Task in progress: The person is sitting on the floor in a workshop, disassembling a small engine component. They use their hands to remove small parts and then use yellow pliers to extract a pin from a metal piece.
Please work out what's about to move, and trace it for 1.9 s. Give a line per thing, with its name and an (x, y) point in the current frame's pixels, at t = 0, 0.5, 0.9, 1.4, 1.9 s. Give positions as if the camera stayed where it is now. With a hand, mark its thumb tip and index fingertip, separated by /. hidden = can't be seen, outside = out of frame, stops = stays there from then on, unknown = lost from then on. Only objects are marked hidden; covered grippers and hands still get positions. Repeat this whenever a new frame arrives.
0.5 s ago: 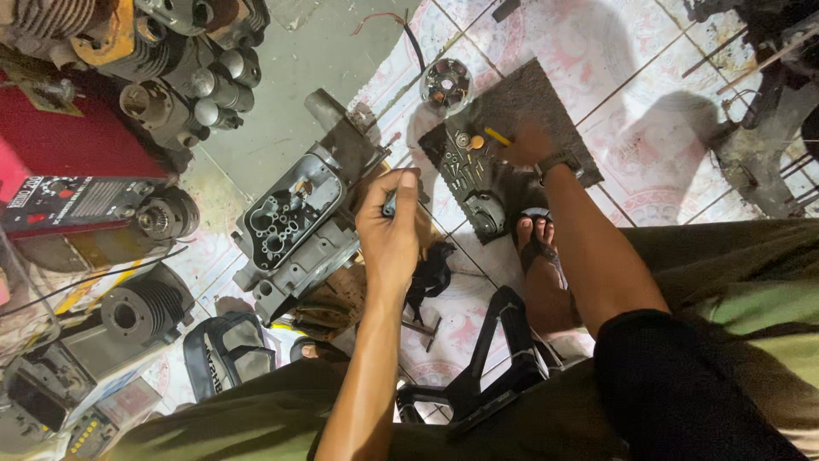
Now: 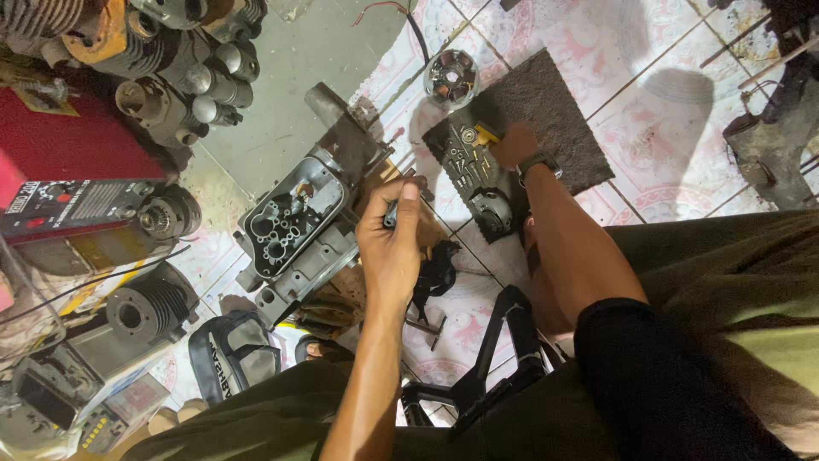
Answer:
yellow utility knife: (491, 137) (496, 129) (498, 25) (299, 202) (326, 314)
small round silver metal cover: (392, 215) (411, 204) (386, 261) (296, 378) (297, 390)
left hand: (408, 192)/(416, 191) (392, 191)/(415, 184) (344, 232)/(393, 238) (269, 375)/(294, 346) (263, 416)/(298, 333)
right hand: (491, 145)/(503, 151) (527, 130)/(510, 140) (477, 44)/(482, 70) (66, 291)/(233, 224) (260, 340)/(258, 267)

